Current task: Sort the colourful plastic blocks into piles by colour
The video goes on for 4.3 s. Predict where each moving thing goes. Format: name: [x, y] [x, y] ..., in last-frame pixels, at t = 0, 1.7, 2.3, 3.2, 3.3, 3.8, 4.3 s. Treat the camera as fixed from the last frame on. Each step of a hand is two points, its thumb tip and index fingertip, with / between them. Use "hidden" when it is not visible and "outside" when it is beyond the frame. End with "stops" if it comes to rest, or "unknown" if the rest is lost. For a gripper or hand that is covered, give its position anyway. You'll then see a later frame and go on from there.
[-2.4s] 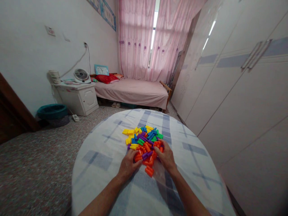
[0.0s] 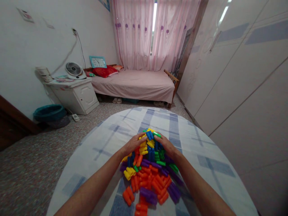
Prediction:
pile of colourful plastic blocks: [148, 168] [149, 178] [147, 179] [150, 182] [149, 185] [149, 178] [151, 159]
left hand: [148, 137]/[151, 134] [147, 132]/[149, 139] [118, 160]/[119, 152] [146, 176]/[147, 164] [146, 195]/[150, 177] outside/[129, 189] [140, 182]/[136, 155]
right hand: [154, 136]/[150, 133] [151, 132]/[146, 138] [187, 180]/[186, 171] [153, 174]/[151, 160] [154, 188]/[150, 172] outside/[167, 213] [146, 188]/[153, 162]

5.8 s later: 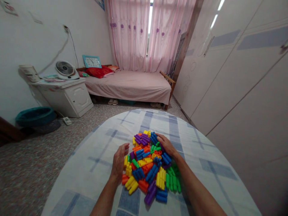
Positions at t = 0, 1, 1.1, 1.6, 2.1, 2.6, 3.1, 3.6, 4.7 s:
pile of colourful plastic blocks: [148, 165] [148, 165] [148, 164] [148, 162] [148, 162] [147, 165] [145, 171] [145, 171] [144, 167]
left hand: [124, 146]/[130, 145] [123, 147]/[132, 145] [126, 148]/[133, 146] [133, 151]/[134, 145] [134, 151]/[136, 144] [130, 149]/[133, 142] [123, 147]/[128, 141] [126, 146]/[131, 142] [127, 146]/[132, 144]
right hand: [158, 137]/[155, 133] [119, 211]/[118, 199] [124, 205]/[122, 195] [169, 177]/[167, 165] [167, 159]/[168, 151] [132, 154]/[131, 143] [132, 133]/[136, 130] [137, 146]/[136, 143] [149, 164]/[149, 151]

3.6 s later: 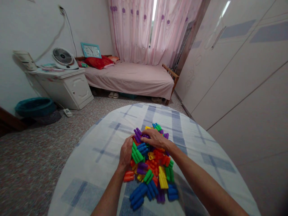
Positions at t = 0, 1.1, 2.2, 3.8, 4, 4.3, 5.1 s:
pile of colourful plastic blocks: [149, 163] [148, 158] [149, 162] [150, 155] [151, 155] [153, 161] [149, 162]
left hand: [131, 139]/[135, 135] [132, 139]/[136, 137] [133, 139]/[138, 137] [131, 153]/[132, 145] [133, 149]/[133, 142] [158, 193]/[162, 178] [125, 155]/[126, 147]
right hand: [141, 139]/[140, 137] [155, 157]/[154, 144] [161, 148]/[157, 142] [180, 165]/[178, 156] [180, 165]/[178, 156] [180, 165]/[177, 156] [178, 165]/[175, 157]

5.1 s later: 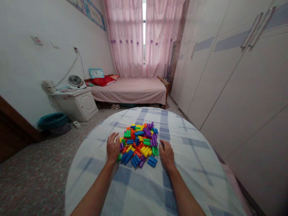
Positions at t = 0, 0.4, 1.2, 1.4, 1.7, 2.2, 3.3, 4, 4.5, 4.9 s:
purple plastic block: [154, 140] [154, 140] [154, 141] [154, 143] [155, 145] [156, 147] stops
left hand: [119, 137]/[120, 134] [115, 136]/[119, 136] [118, 136]/[121, 136] [118, 137]/[122, 137] [121, 137]/[123, 137] [120, 137]/[122, 137] [123, 139]/[125, 138] stops
right hand: [161, 145]/[159, 141] [156, 145]/[156, 143] [154, 147]/[155, 143] [153, 150]/[155, 142] [153, 152]/[155, 142] [155, 150]/[155, 143] [159, 155]/[156, 144] [159, 153]/[157, 144] stops

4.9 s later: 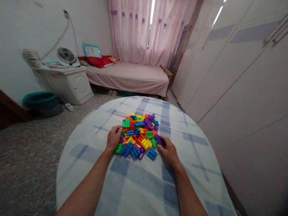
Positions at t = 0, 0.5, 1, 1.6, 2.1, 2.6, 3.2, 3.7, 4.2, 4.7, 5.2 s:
purple plastic block: [159, 140] [182, 139] stops
purple plastic block: [155, 128] [155, 128] [155, 128] [155, 128] [158, 129] [186, 131] [181, 133] [184, 133] stops
purple plastic block: [148, 124] [148, 124] [148, 124] [148, 124] [148, 124] [148, 124] [148, 124] [148, 124] [160, 129] [178, 129] [176, 129]
right hand: [159, 145]/[158, 136] [181, 140]/[186, 136] [180, 142]/[180, 138] [158, 131]/[158, 126] [157, 133]/[156, 127] [186, 133]/[186, 129] [177, 132]/[179, 127] [149, 136]/[147, 130] [160, 133]/[159, 128] [176, 135]/[175, 130] [169, 134]/[169, 128]

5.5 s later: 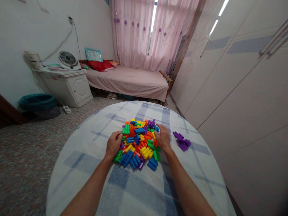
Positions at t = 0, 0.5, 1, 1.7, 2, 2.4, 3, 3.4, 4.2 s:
purple plastic block: [152, 124] [151, 125] [179, 128] [183, 136] stops
purple plastic block: hidden hidden [149, 127] [149, 127] [149, 127] [147, 127] [144, 128] [165, 128] [182, 133]
right hand: [156, 131]/[156, 125] [151, 129]/[149, 126] [179, 131]/[180, 127] [185, 135]/[186, 132] [160, 127]/[161, 122] [146, 127]/[145, 119] [145, 130]/[144, 127] [167, 132]/[167, 129] [163, 134]/[163, 132]

